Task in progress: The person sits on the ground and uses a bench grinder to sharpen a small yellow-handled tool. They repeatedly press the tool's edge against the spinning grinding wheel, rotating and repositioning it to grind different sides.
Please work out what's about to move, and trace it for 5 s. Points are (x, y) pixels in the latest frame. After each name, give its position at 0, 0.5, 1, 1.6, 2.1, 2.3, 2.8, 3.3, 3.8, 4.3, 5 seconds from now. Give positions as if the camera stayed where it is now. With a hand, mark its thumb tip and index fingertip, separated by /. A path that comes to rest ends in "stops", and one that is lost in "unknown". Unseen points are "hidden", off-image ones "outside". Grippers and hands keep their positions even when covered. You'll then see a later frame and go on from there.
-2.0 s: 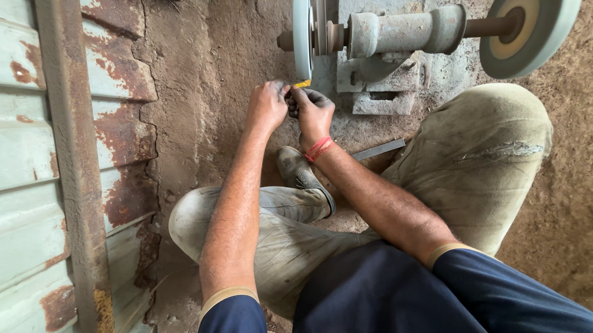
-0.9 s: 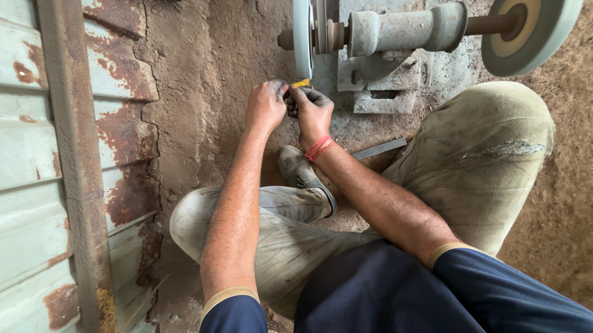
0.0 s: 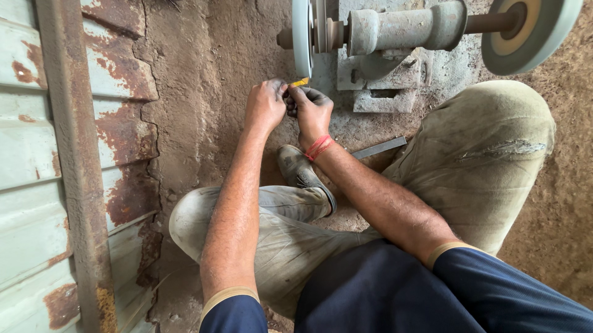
small yellow cutting tool bit: (296, 84) (297, 84) (302, 83) (264, 112) (243, 149) (242, 152) (274, 115) (270, 123) (266, 132) (262, 142) (271, 158)
left hand: (284, 85)/(284, 92) (286, 84)/(283, 91) (293, 89)/(293, 91) (266, 131)/(261, 128) (255, 170)/(254, 168) (256, 169)/(254, 170) (261, 177)/(249, 173) (260, 177)/(251, 179) (270, 173)/(255, 175) (261, 152)/(256, 147) (280, 172)/(270, 153)
right hand: (293, 86)/(289, 92) (295, 86)/(291, 90) (304, 87)/(298, 87) (278, 118)/(268, 118) (263, 149)/(253, 154) (262, 153)/(253, 158) (278, 126)/(282, 127) (309, 168)/(309, 163) (285, 165)/(282, 152) (278, 136)/(271, 142) (288, 150)/(282, 156)

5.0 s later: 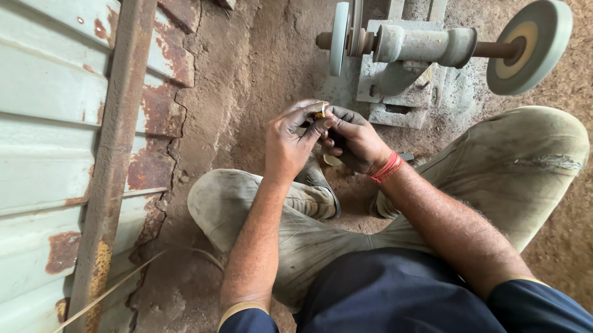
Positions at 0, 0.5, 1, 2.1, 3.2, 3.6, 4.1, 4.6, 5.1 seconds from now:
small yellow cutting tool bit: (321, 115) (320, 103) (328, 89) (333, 73) stops
left hand: (332, 120)/(325, 104) (332, 108)/(331, 99) (326, 97)/(329, 80) (317, 74)/(318, 76) (326, 74)/(322, 78) stops
right hand: (332, 114)/(325, 120) (337, 109)/(327, 115) (334, 98)/(327, 94) (336, 75)/(328, 76) stops

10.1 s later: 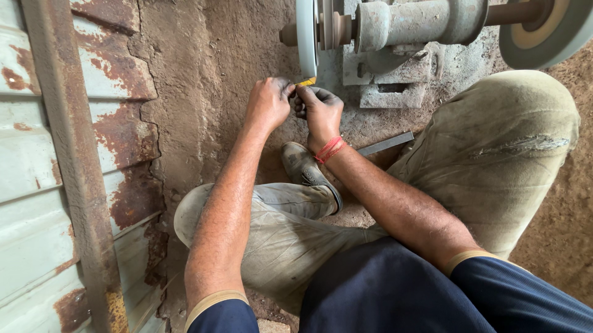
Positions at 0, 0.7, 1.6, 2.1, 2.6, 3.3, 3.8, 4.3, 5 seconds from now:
small yellow cutting tool bit: (303, 83) (303, 84) (315, 84) (304, 92) (289, 104) (281, 110) stops
left hand: (291, 84)/(289, 89) (292, 85)/(289, 89) (304, 88)/(303, 91) (302, 102)/(296, 107) (289, 120)/(280, 116) (284, 125)/(275, 122) (279, 125)/(270, 122) (282, 123)/(270, 121) (269, 126)/(275, 102)
right hand: (301, 86)/(297, 93) (301, 85)/(297, 94) (314, 87)/(310, 94) (313, 99)/(305, 97) (301, 108)/(290, 106) (289, 114)/(282, 112) (289, 116)/(276, 107) (290, 115)/(280, 110) (277, 123)/(284, 111)

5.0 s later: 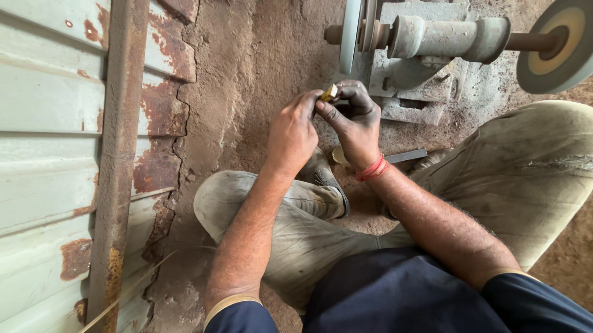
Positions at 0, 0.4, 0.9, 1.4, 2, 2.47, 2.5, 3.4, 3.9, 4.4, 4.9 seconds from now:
small yellow cutting tool bit: (327, 96) (326, 96) (336, 102) (331, 122) (326, 140) (335, 94) (336, 94) (338, 89) (335, 83) (335, 81) (331, 84)
left hand: (308, 111)/(319, 89) (318, 107)/(328, 84) (323, 131)/(317, 122) (320, 154)/(306, 149) (315, 129)/(304, 131) (337, 101)/(336, 99) (337, 101)/(336, 98) (337, 90)/(343, 87) (337, 87)/(340, 88) (335, 86)/(340, 88) (331, 88)/(336, 90)
right hand: (321, 107)/(329, 96) (319, 104)/(336, 92) (331, 113)/(341, 110) (339, 170)/(338, 163) (330, 142)/(330, 141) (342, 107)/(335, 105) (342, 107)/(335, 103) (338, 100)/(338, 94) (335, 98)/(334, 96) (336, 94)/(331, 99) (334, 95)/(328, 97)

